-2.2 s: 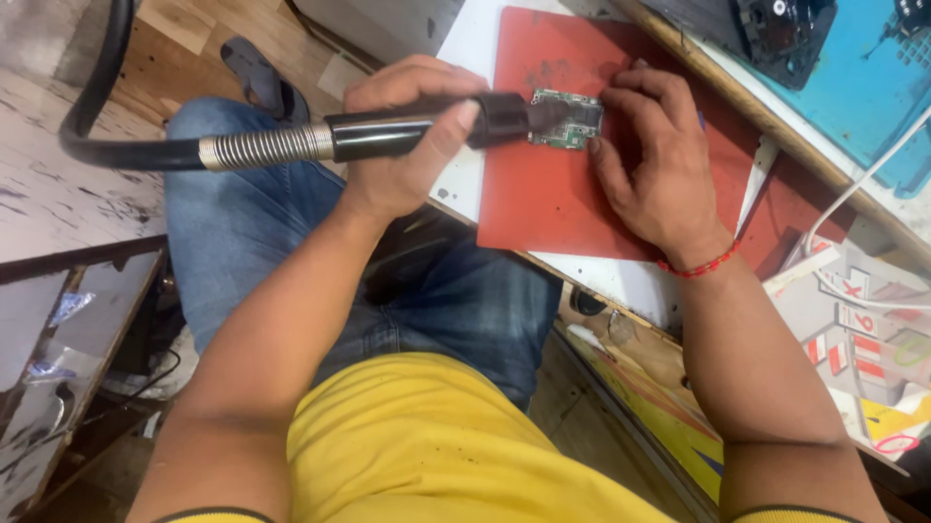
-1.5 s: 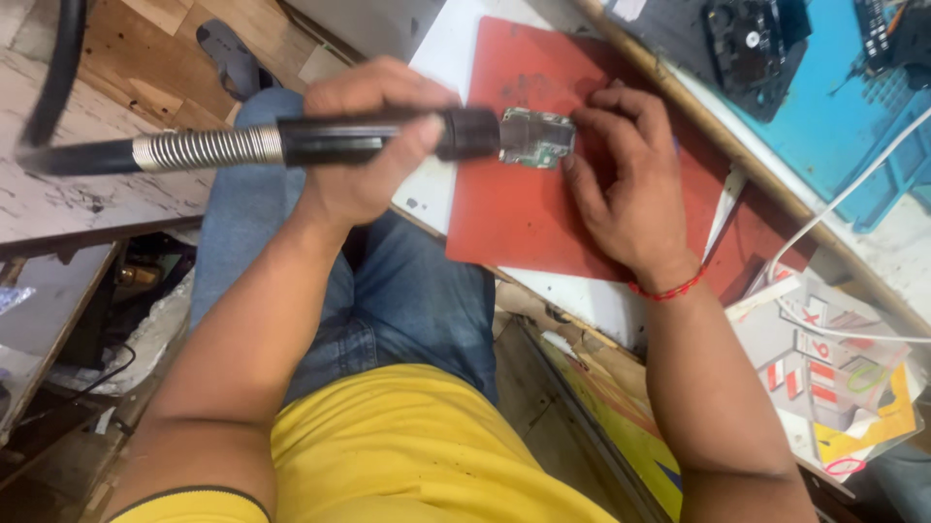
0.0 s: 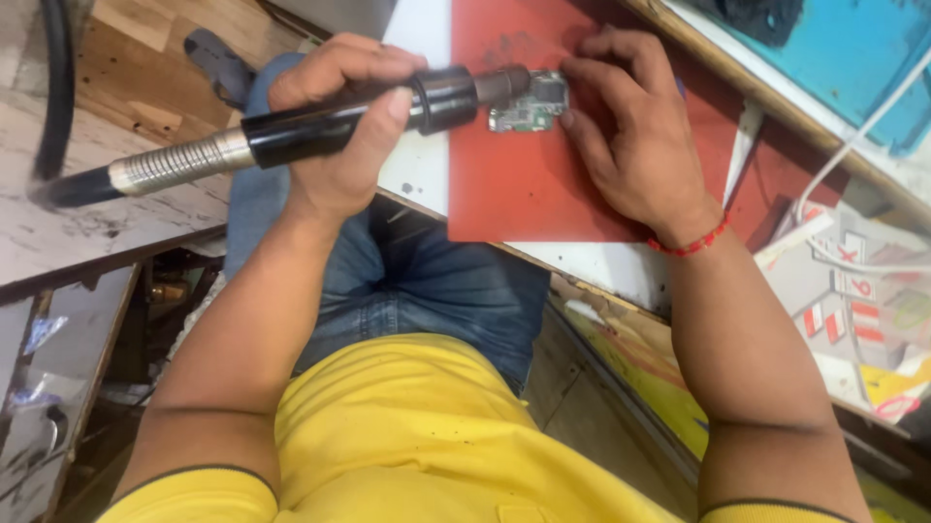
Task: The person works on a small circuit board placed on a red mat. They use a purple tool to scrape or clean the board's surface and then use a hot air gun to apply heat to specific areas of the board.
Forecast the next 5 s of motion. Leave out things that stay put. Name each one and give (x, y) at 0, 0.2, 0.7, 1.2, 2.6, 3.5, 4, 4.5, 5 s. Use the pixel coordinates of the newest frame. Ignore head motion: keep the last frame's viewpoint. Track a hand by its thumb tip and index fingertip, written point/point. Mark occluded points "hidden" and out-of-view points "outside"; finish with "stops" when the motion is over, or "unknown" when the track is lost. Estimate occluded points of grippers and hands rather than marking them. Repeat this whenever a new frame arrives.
black hot air gun: (346, 122) (338, 122) (338, 135) (344, 140) (327, 113) (347, 135) (358, 148) (351, 135) (335, 125)
left hand: (411, 108)/(409, 82) (405, 112)/(399, 87) (398, 111)/(387, 93) (405, 113)/(392, 97) (390, 95)/(380, 86) (414, 119)/(401, 104) (416, 127)/(396, 103) (417, 123)/(400, 101) (409, 110)/(390, 90)

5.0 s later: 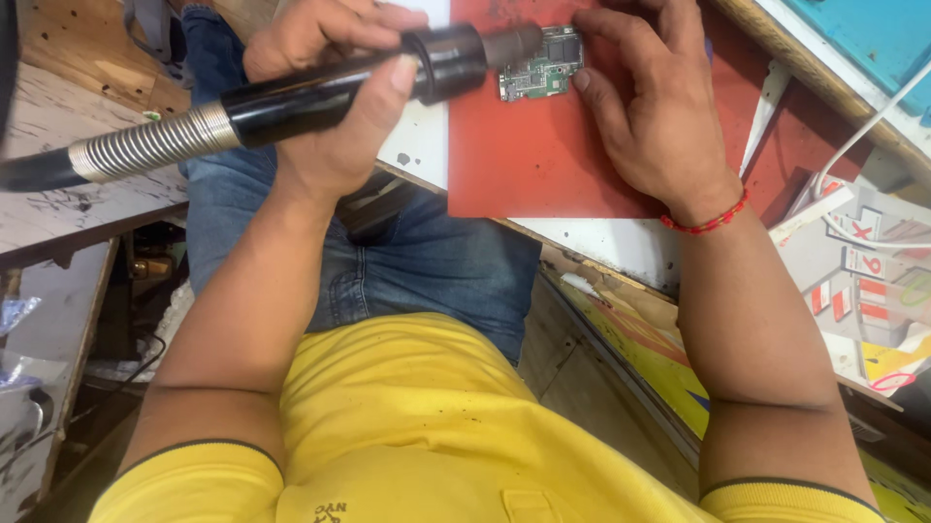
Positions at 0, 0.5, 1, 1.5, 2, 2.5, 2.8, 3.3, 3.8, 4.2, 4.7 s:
black hot air gun: (335, 92) (361, 124) (352, 109) (370, 134) (365, 106) (347, 95) (362, 106) (365, 133) (363, 106) (364, 122) (347, 95)
left hand: (417, 74)/(395, 52) (433, 92)/(407, 71) (426, 94)/(405, 68) (431, 109)/(410, 88) (418, 81)/(407, 66) (414, 73)/(399, 56) (419, 85)/(406, 66) (425, 104)/(412, 83) (427, 91)/(413, 74) (432, 93)/(417, 76) (416, 77)/(399, 64)
right hand: (585, 79)/(589, 28) (587, 85)/(590, 34) (586, 86)/(593, 39) (591, 95)/(598, 37) (601, 89)/(605, 26) (597, 86)/(602, 26) (591, 100)/(595, 34) (597, 83)/(607, 29) (590, 91)/(594, 24) (590, 89)/(591, 25) (594, 82)/(594, 14)

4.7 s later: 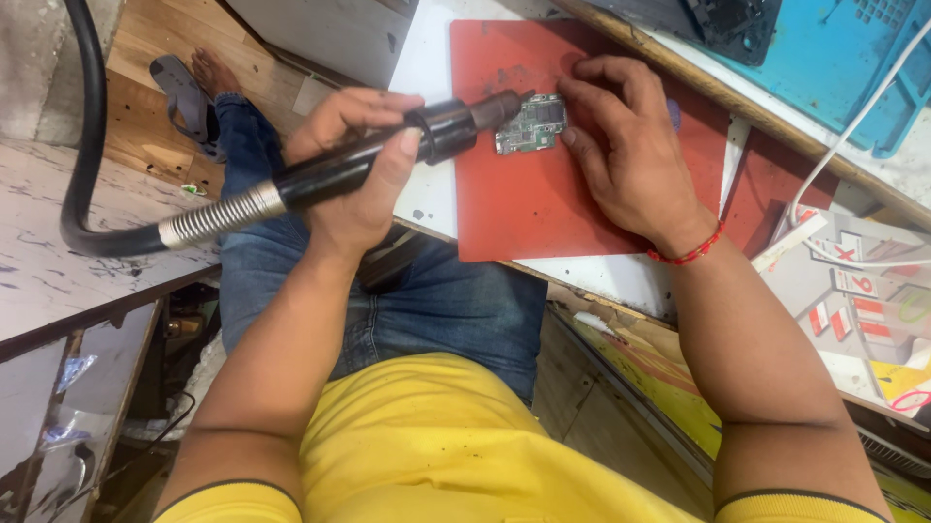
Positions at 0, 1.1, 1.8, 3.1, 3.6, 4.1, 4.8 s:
black hot air gun: (364, 160) (364, 165) (371, 179) (362, 161) (367, 173) stops

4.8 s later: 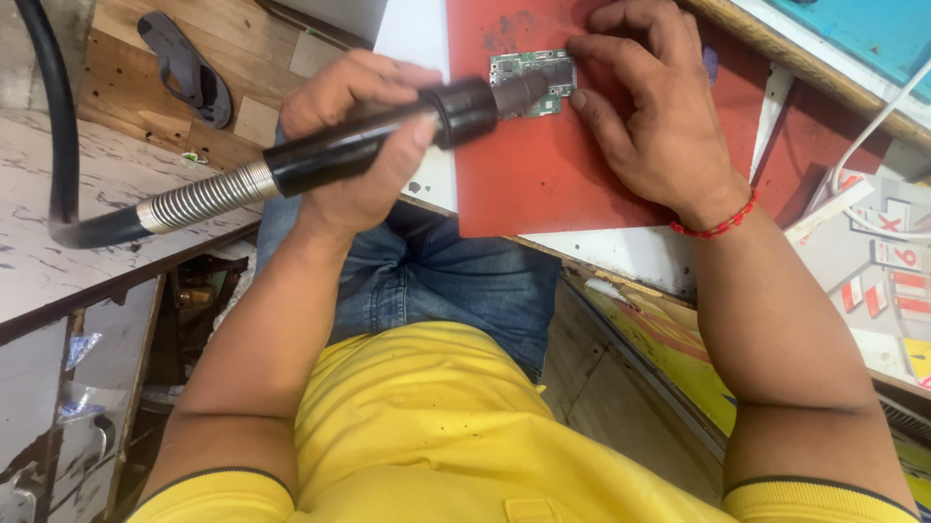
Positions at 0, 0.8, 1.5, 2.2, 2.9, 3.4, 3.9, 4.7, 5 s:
black hot air gun: (367, 145) (360, 146) (360, 129) (359, 140) (364, 160) (357, 146) (351, 133) (371, 162) (359, 135)

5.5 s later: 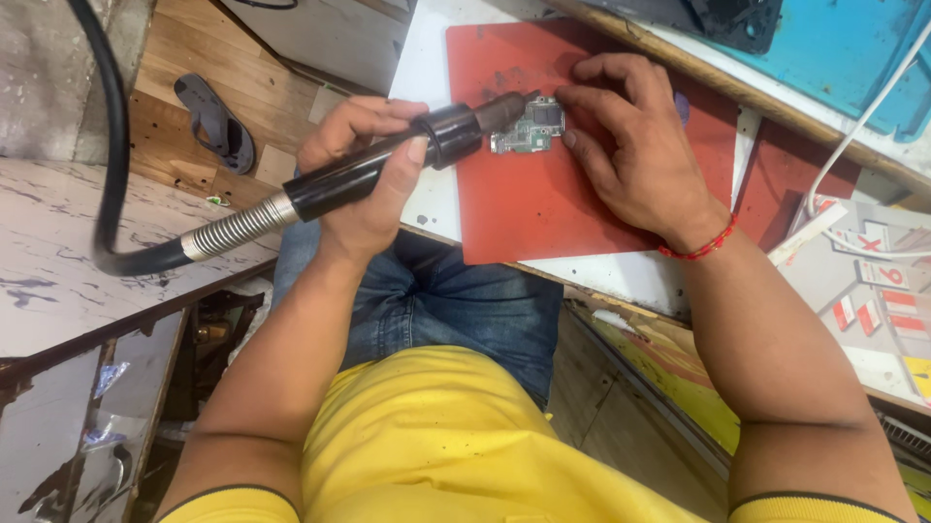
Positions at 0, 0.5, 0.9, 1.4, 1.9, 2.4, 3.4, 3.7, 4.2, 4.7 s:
black hot air gun: (371, 170) (367, 172) (365, 171) (374, 176) (385, 185) (397, 207) (393, 219) (372, 188) (369, 180) (379, 195)
small green circuit board: (527, 125) (525, 122) (528, 127) (524, 134) (535, 142) (537, 146) (532, 158) (525, 151) stops
left hand: (426, 155)/(414, 145) (417, 150)/(402, 139) (419, 158)/(406, 147) (424, 157)/(405, 141) (434, 164)/(422, 149) (440, 183)/(425, 167) (426, 173)/(418, 164) (414, 167)/(399, 155) (415, 169)/(403, 158) (430, 182)/(416, 167)
right hand: (571, 139)/(564, 96) (564, 140)/(559, 89) (565, 142)/(560, 95) (565, 144)/(563, 104) (572, 154)/(566, 100) (574, 163)/(567, 114) (569, 159)/(560, 113) stops

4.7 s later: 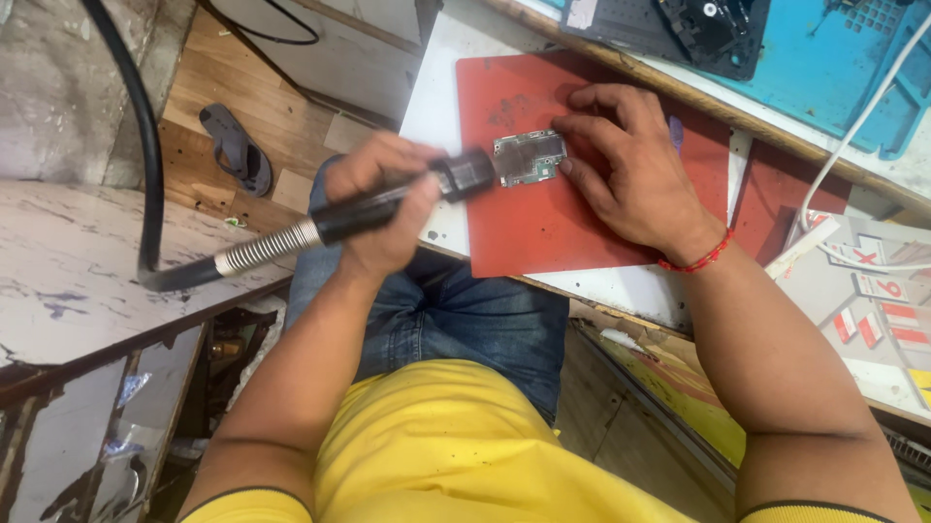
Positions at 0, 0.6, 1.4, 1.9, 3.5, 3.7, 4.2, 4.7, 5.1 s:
black hot air gun: (393, 202) (385, 203) (390, 212) (383, 206) outside outside stops
small green circuit board: (529, 157) (531, 154) (530, 147) (529, 151) (562, 148) (562, 148) (561, 184) (560, 234) (554, 208)
purple cleaning brush: (676, 132) (676, 132) (676, 132) (676, 132) (676, 132) (676, 132) (715, 184) (637, 209) (584, 233)
left hand: (439, 192)/(426, 178) (426, 180)/(413, 172) (438, 194)/(424, 180) (435, 187)/(422, 179) outside outside (564, 195)/(564, 130) (569, 230)/(572, 134) (551, 220)/(541, 196)
right hand: (568, 167)/(561, 125) (566, 164)/(560, 121) (568, 160)/(562, 116) (569, 161)/(562, 117) (575, 222)/(588, 208) (604, 199)/(621, 191) (704, 217)/(733, 199) (659, 237)/(667, 213) (604, 269)/(597, 239)

